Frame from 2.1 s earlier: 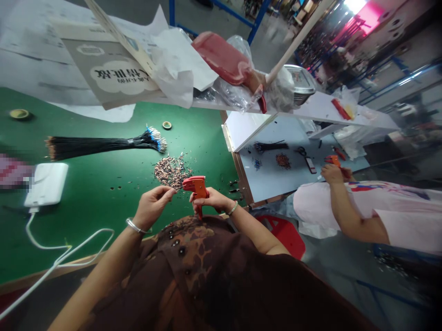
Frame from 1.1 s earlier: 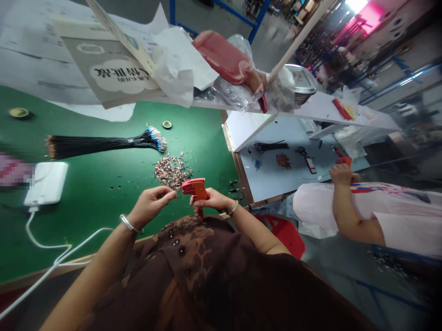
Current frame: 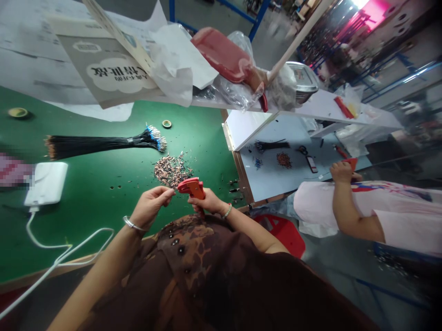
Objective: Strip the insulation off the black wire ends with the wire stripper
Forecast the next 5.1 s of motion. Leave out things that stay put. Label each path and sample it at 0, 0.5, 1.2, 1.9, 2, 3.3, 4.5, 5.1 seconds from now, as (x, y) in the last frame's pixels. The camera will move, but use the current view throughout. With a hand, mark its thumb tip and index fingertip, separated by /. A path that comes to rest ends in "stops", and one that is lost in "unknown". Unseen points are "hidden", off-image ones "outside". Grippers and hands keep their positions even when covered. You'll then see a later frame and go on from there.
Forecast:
orange-red wire stripper: (195, 189) (199, 188) (196, 190) (194, 191) (194, 191) (197, 204) (197, 204) (204, 195)
short black wires: (175, 190) (175, 189) (176, 191) (175, 190) (174, 190) (180, 193) (154, 198) (166, 197)
left hand: (175, 191)/(173, 197) (175, 191)/(172, 194) (177, 193)/(171, 199) (175, 189)/(173, 198) (175, 190)/(173, 199) (180, 195)/(178, 201) (153, 197)/(153, 201) (167, 197)/(167, 199)
right hand: (188, 202)/(191, 200) (196, 202)/(192, 199) (190, 203)/(194, 206) (186, 205)/(191, 198) (186, 204)/(190, 199) (184, 193)/(186, 198) (203, 186)/(203, 173) (210, 205)/(209, 195)

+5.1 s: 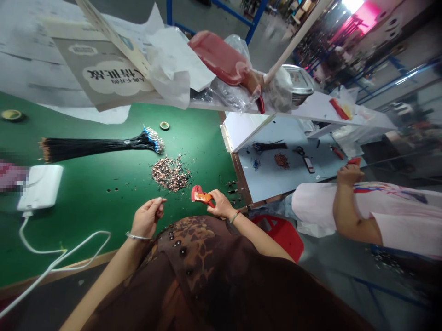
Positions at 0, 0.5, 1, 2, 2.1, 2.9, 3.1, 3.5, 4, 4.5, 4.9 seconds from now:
orange-red wire stripper: (202, 197) (202, 199) (197, 192) (195, 192) (195, 192) (196, 193) (202, 194) (203, 190) (196, 194) stops
short black wires: (164, 200) (171, 199) (177, 196) (188, 199) (188, 199) (180, 195) (175, 195) (176, 191) stops
left hand: (165, 199)/(165, 201) (170, 200)/(170, 200) (178, 198)/(176, 202) (188, 202)/(185, 209) (189, 203)/(186, 209) (181, 197)/(180, 199) (177, 197)/(174, 197) (176, 194)/(175, 195) (175, 193)/(173, 194) (177, 194)/(175, 196) (177, 195)/(175, 197)
right hand: (208, 206)/(208, 196) (201, 203)/(200, 205) (197, 212)/(188, 201) (192, 212)/(189, 203) (191, 210)/(190, 202) (196, 206)/(193, 198) (200, 209)/(195, 205) (205, 205)/(191, 200) (200, 208)/(186, 203) (197, 208)/(185, 206) (193, 208)/(188, 210)

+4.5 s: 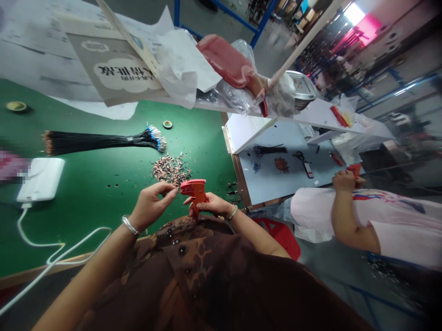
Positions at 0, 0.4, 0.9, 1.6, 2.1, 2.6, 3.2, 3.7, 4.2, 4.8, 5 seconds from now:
left hand: (179, 191)/(177, 193) (179, 192)/(177, 194) (173, 184)/(175, 187) (174, 186)/(174, 193) (176, 186)/(174, 192) (177, 188)/(176, 194) (179, 189)/(176, 196) (176, 188)/(175, 194) stops
right hand: (198, 207)/(186, 204) (194, 206)/(188, 208) (190, 199)/(193, 202) (191, 201)/(189, 203) (197, 203)/(190, 202) (198, 203)/(190, 202) (199, 203)/(189, 201) (197, 205)/(188, 203) (195, 202)/(190, 205) (191, 201)/(194, 203) (192, 199)/(195, 202)

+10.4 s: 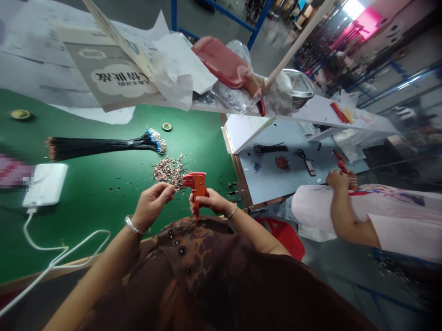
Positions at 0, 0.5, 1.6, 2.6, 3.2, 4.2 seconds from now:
orange-red wire stripper: (199, 185) (196, 205) (198, 206) (207, 189) (195, 192) (193, 191)
short black wires: (175, 188) (173, 194) (155, 221) (164, 200) (175, 197) (184, 195)
left hand: (174, 189)/(173, 194) (174, 196)/(171, 198) (156, 218)/(156, 225) (164, 200)/(163, 202) (174, 199)/(172, 205) (185, 198)/(180, 206)
right hand: (197, 199)/(191, 200) (192, 206)/(192, 200) (209, 184)/(216, 194) (206, 204)/(200, 198) (190, 222)/(183, 201) (188, 210)/(185, 205)

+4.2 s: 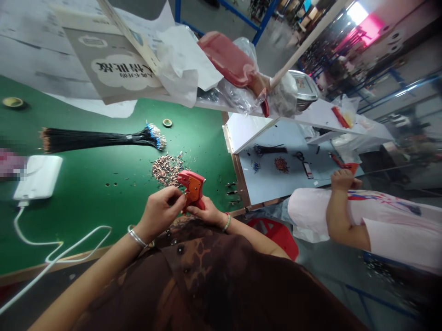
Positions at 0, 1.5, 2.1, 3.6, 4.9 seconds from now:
short black wires: (184, 194) (169, 186) (176, 188) (173, 186) (172, 184)
left hand: (185, 197)/(180, 205) (168, 190)/(167, 190) (175, 192)/(176, 194) (172, 187)/(172, 193) (173, 187)/(173, 188)
right hand: (188, 210)/(184, 203) (203, 204)/(192, 198) (201, 202)/(190, 204) (191, 201)/(192, 201) (196, 207)/(188, 201)

